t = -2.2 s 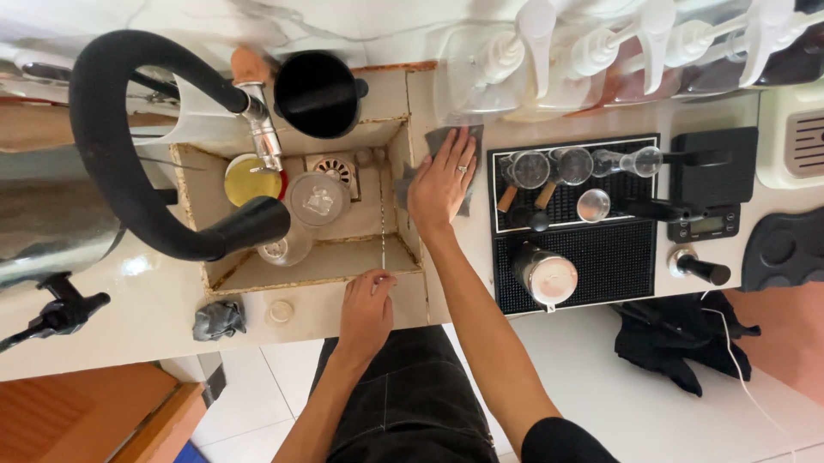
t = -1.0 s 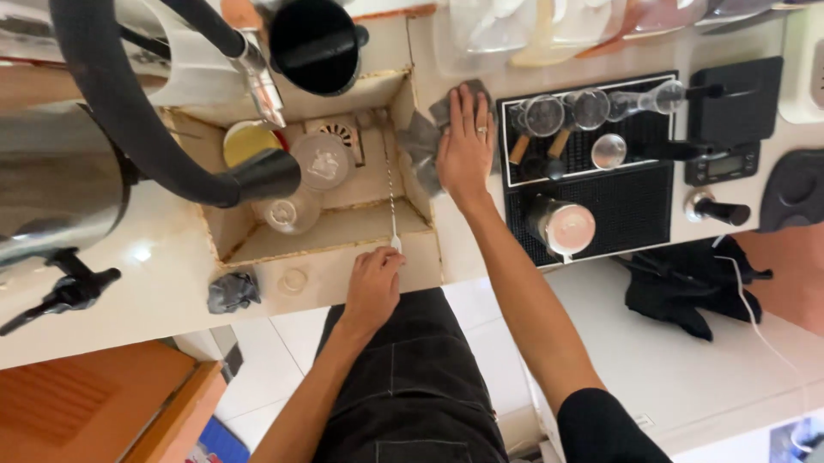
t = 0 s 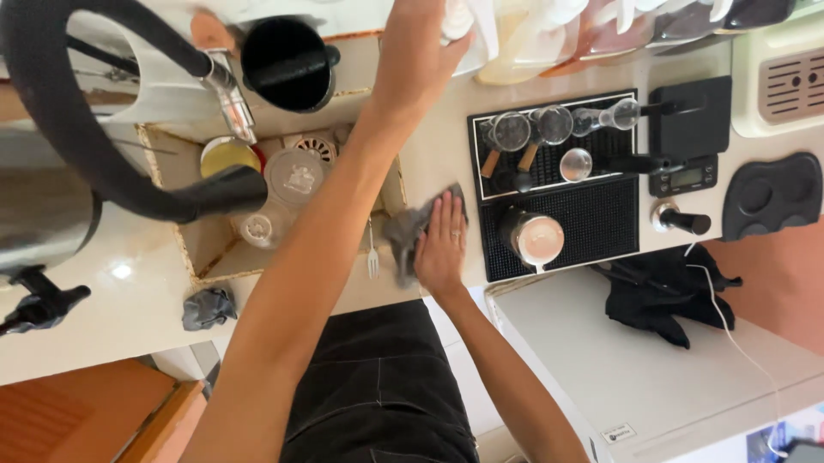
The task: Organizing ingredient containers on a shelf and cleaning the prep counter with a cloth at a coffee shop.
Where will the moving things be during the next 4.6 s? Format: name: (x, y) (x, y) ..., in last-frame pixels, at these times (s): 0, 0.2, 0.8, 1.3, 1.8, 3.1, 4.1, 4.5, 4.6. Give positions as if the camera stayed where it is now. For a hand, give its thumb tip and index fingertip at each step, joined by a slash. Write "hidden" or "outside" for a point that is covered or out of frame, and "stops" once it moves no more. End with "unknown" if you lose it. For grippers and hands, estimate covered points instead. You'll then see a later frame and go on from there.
gray cleaning cloth: (420, 234) (405, 164) (382, 168) (410, 267) (411, 272) (274, 224) (318, 227) (321, 213) (340, 223)
clear syrup pump bottle: (457, 36) (422, 29) (387, 47) (421, 54) (413, 76) stops
left hand: (471, 32)/outside (433, 39)/outside (400, 58)/outside (436, 58)/(421, 14) (387, 175)/(362, 140) (274, 235)/(286, 222) (268, 201)/(303, 200) (299, 162)/(326, 175) (326, 157)/(341, 174)
right hand: (422, 232)/(441, 199) (383, 160)/(423, 130) (387, 176)/(376, 142) (420, 276)/(421, 245) (421, 277)/(433, 248) (268, 189)/(257, 187) (319, 157)/(317, 154) (299, 195)/(295, 197) (300, 194)/(299, 203)

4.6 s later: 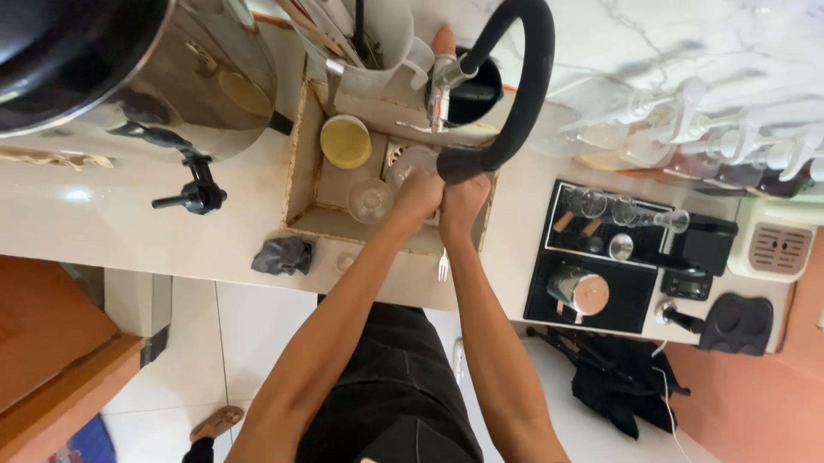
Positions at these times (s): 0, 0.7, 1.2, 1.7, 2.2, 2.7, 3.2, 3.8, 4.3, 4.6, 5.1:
gray cleaning cloth: (440, 206) (418, 195) (423, 203) (424, 162) (428, 176) (436, 180) (414, 201) (449, 216) (439, 216) (404, 278) (401, 297)
chrome faucet lever: (413, 125) (413, 125) (413, 125) (413, 125) (413, 125) (416, 113) (437, 115) stops
left hand: (440, 157)/(439, 174) (401, 175)/(412, 173) (434, 161)/(442, 178) (418, 132)/(413, 147) (412, 139)/(416, 139) (409, 128)/(411, 109) (422, 206)/(421, 175) (443, 234)/(440, 221) (417, 237)/(414, 227) (371, 304)/(380, 299) (367, 300)/(371, 295)
right hand: (449, 166)/(443, 173) (485, 164)/(470, 154) (446, 165)/(442, 172) (437, 153)/(421, 163) (447, 138)/(448, 124) (452, 162)/(444, 178) (424, 194)/(418, 190) (455, 232)/(457, 223) (485, 255)/(478, 238) (442, 315)/(431, 305) (433, 315)/(428, 312)

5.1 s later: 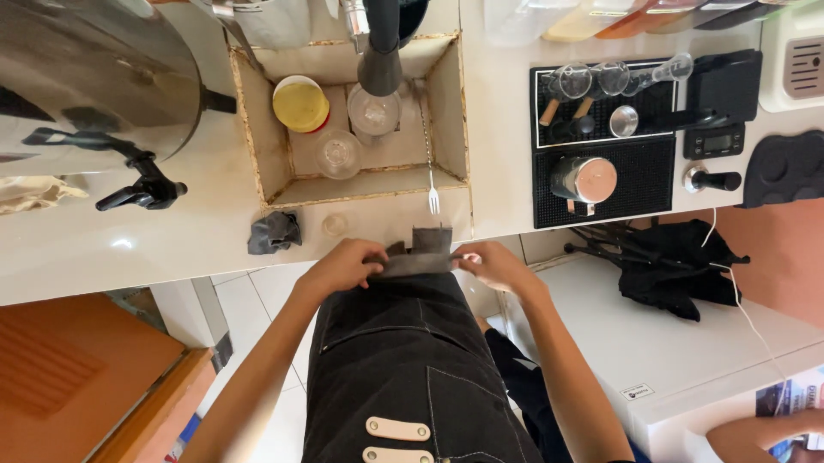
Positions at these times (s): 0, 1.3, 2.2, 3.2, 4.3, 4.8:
gray cleaning cloth: (417, 256) (473, 210) (480, 172) (477, 110) (455, 51) (470, 99)
left hand: (382, 270)/(386, 264) (399, 231)/(401, 215) (493, 213)/(499, 209) (445, 194)/(451, 187) stops
right hand: (455, 263)/(451, 261) (474, 213)/(505, 192) (472, 170)/(510, 144) (469, 103)/(507, 82) (435, 28)/outside (460, 108)/(459, 70)

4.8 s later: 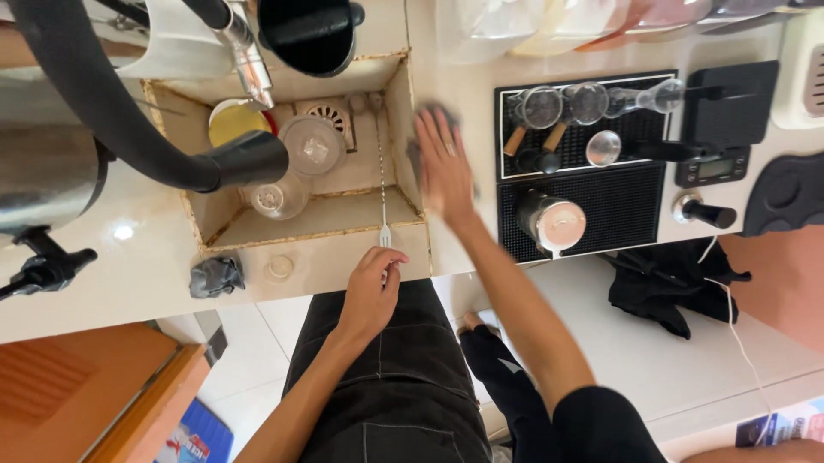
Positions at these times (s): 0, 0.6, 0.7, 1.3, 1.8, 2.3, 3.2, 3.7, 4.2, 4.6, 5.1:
gray cleaning cloth: (436, 148) (453, 97) (450, 85) (441, 126) (456, 229) (461, 230) (460, 202) (401, 240) (452, 250) (439, 144) (364, 212)
left hand: (396, 265)/(404, 259) (428, 235)/(438, 230) (420, 235)/(430, 230) (400, 260)/(409, 256) (489, 119)/(501, 95) (490, 104)/(498, 85) (363, 262)/(367, 249) (385, 244)/(375, 212) (374, 246)/(364, 217) (362, 239)/(353, 216) (399, 226)/(398, 216)
right hand: (426, 157)/(423, 117) (436, 83)/(473, 52) (439, 59)/(485, 38) (431, 124)/(461, 94) (450, 231)/(476, 205) (454, 234)/(480, 207) (452, 204)/(473, 170) (388, 260)/(403, 227) (446, 246)/(476, 221) (435, 137)/(456, 99) (371, 269)/(370, 239)

